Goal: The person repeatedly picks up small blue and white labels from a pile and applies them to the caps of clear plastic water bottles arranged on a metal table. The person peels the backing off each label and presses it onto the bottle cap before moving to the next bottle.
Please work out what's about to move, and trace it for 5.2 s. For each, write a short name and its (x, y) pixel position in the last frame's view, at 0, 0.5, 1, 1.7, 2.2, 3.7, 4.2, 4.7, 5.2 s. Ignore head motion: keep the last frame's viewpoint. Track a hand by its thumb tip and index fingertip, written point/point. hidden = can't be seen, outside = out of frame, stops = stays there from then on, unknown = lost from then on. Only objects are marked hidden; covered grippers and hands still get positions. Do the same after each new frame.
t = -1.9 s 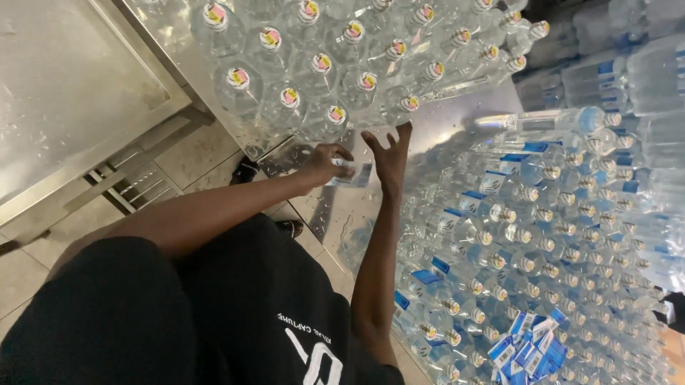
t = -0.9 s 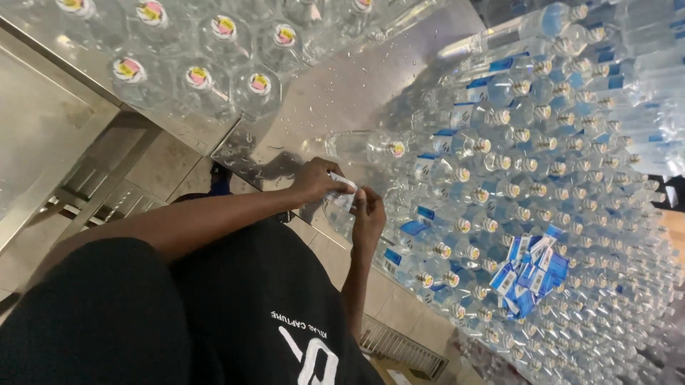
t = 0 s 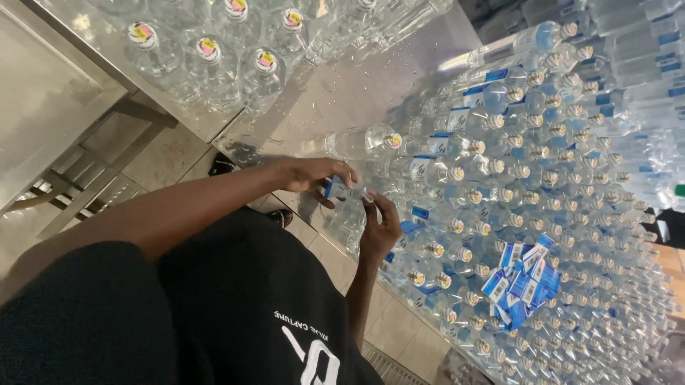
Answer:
clear water bottle: (366, 142) (366, 142) (366, 142) (366, 142) (366, 142) (381, 145) stops
blue and white label: (348, 191) (387, 172) (402, 149) (419, 137) (395, 131) (387, 132) stops
left hand: (353, 182)/(355, 182) (392, 163)/(408, 142) (410, 143)/(422, 131) (424, 137)/(416, 127) (397, 127)/(401, 117) (382, 123)/(394, 119) (374, 132)/(385, 119) (376, 145)/(392, 120) (375, 141)/(389, 123)
right hand: (365, 196)/(372, 193) (387, 191)/(397, 185) (404, 174)/(415, 167) (429, 163)/(443, 153) (409, 151)/(419, 131) (404, 148)/(402, 131) (399, 155)/(404, 138) (385, 169)/(406, 146) (399, 156)/(405, 142)

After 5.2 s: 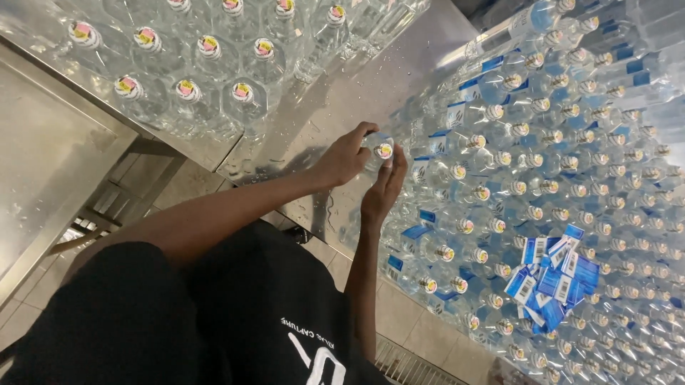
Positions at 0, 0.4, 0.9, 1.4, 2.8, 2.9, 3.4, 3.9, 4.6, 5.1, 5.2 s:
blue and white label: (374, 142) (367, 146) (365, 146) (365, 146) (363, 151) stops
left hand: (365, 151)/(378, 131) (357, 144)/(367, 131) (365, 130)/(373, 129) (361, 134)/(373, 134) (362, 138)/(374, 137) (362, 138)/(371, 139) (359, 144)/(370, 140) (352, 161)/(370, 144) (357, 143)/(365, 142) stops
right hand: (391, 162)/(397, 147) (391, 167)/(395, 147) (397, 158)/(393, 144) (395, 160)/(393, 147) (388, 174)/(394, 152) (392, 170)/(395, 151) (390, 170)/(396, 152) (376, 183)/(393, 163) (365, 178)/(394, 162) (351, 179)/(395, 163) (353, 178)/(396, 163)

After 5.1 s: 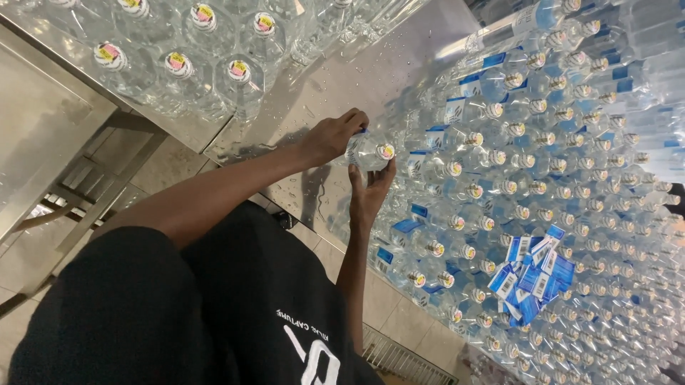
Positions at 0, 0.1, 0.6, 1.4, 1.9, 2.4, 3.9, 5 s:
left hand: (357, 130)/(363, 128) (360, 129)/(365, 128) (367, 130)/(374, 132) (363, 134)/(369, 133) (358, 146)/(370, 133) (353, 154)/(370, 133) (355, 166)/(367, 132) (373, 142)/(384, 138)
right hand: (348, 168)/(393, 155) (350, 168)/(394, 154) (379, 172)/(390, 156) (375, 173)/(387, 153) (374, 177)/(391, 156) (372, 178)/(391, 158) (383, 176)/(391, 161) (399, 169)/(399, 151)

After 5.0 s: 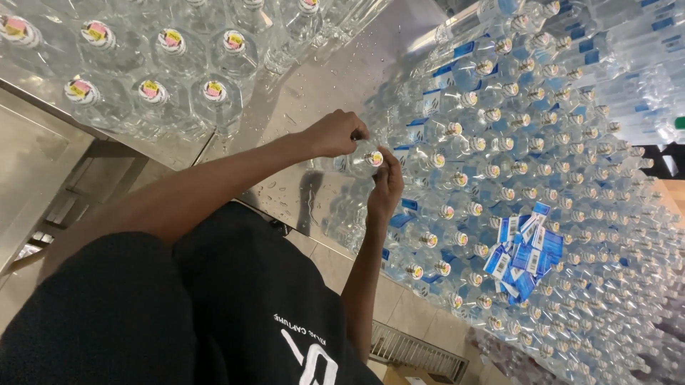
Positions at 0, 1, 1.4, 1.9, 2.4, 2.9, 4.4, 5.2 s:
clear water bottle: (359, 159) (355, 161) (354, 160) (353, 162) (352, 163) (359, 163) (403, 192) (403, 192)
blue and white label: (351, 151) (339, 157) (340, 154) (334, 157) (333, 157) (343, 188) stops
blue and white label: hidden hidden hidden hidden hidden hidden (526, 233) (340, 160)
left hand: (356, 144)/(367, 138) (342, 146)/(343, 144) (341, 148)/(340, 148) (342, 142)/(345, 141) (344, 143)/(349, 146) (335, 134)/(337, 132) (404, 166)/(408, 154) (337, 144)/(330, 180)
right hand: (385, 167)/(383, 150) (331, 173)/(393, 157) (321, 168)/(364, 154) (320, 168)/(357, 154) (319, 165)/(357, 156) (325, 165)/(364, 161) (547, 257)/(552, 255) (339, 165)/(338, 185)

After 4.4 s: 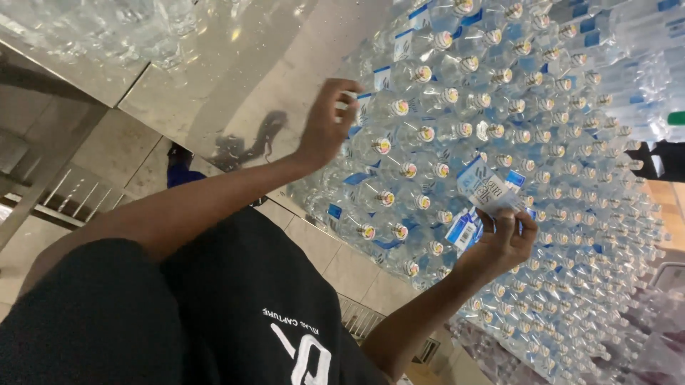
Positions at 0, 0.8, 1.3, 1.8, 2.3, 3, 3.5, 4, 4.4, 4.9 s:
clear water bottle: outside outside (113, 1) (150, 29) (246, 62) (246, 62) (246, 62) (246, 62) (246, 62) (255, 58)
blue and white label: (489, 189) (264, 78) (137, 92) (168, 129) (213, 112) (246, 105) (241, 39) (261, 51) (256, 35) (248, 45)
left hand: (355, 100)/(361, 87) (268, 57)/(262, 106) (153, 95)/(155, 75) (174, 126)/(172, 115) (217, 119)/(218, 101) (257, 97)/(272, 92) (270, 55)/(296, 10) (285, 37)/(297, 37) (265, 36)/(279, 28) (249, 44)/(265, 30)
right hand: (508, 216)/(514, 215) (275, 90)/(277, 118) (124, 48)/(180, 18) (148, 55)/(201, 20) (264, 102)/(289, 100) (277, 127)/(280, 122) (250, 87)/(259, 87) (257, 87)/(263, 79) (291, 57)/(296, 42) (291, 71)/(302, 50)

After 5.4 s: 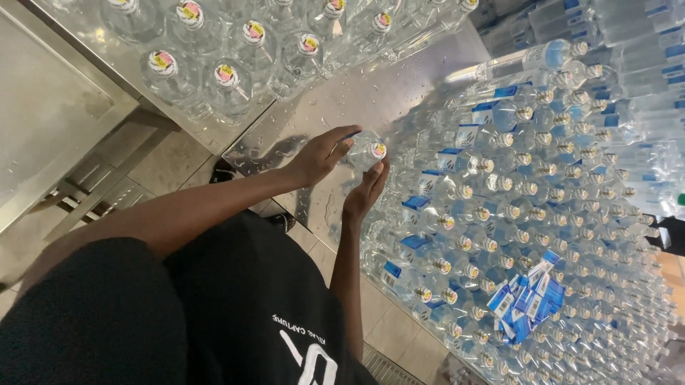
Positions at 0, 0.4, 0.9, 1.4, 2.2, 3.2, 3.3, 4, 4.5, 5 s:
clear water bottle: (363, 150) (361, 150) (358, 149) (363, 154) (405, 229) (398, 230) stops
blue and white label: (353, 143) (351, 144) (342, 145) (353, 150) (398, 220) (390, 221) stops
clear water bottle: (299, 62) (299, 62) (299, 62) (299, 62) (299, 62) (299, 62) (299, 62) (299, 62) (299, 62) (313, 91)
blue and white label: hidden hidden hidden hidden hidden (498, 281) (469, 253) (360, 156) (289, 165) (287, 169)
left hand: (350, 141)/(360, 127) (347, 138)/(358, 128) (342, 145)/(345, 139) (349, 143)/(357, 146) (395, 216)/(394, 217) (486, 271)/(479, 232) (468, 251)/(467, 233) (355, 139)/(339, 174) (287, 159)/(286, 153) (301, 178)/(293, 163)
right hand: (381, 166)/(385, 148) (380, 167)/(382, 147) (371, 164)/(395, 147) (370, 153)/(385, 150) (464, 269)/(478, 267) (517, 303)/(520, 298) (494, 275)/(497, 271) (374, 152)/(365, 176) (273, 99)/(323, 75) (288, 109)/(321, 87)

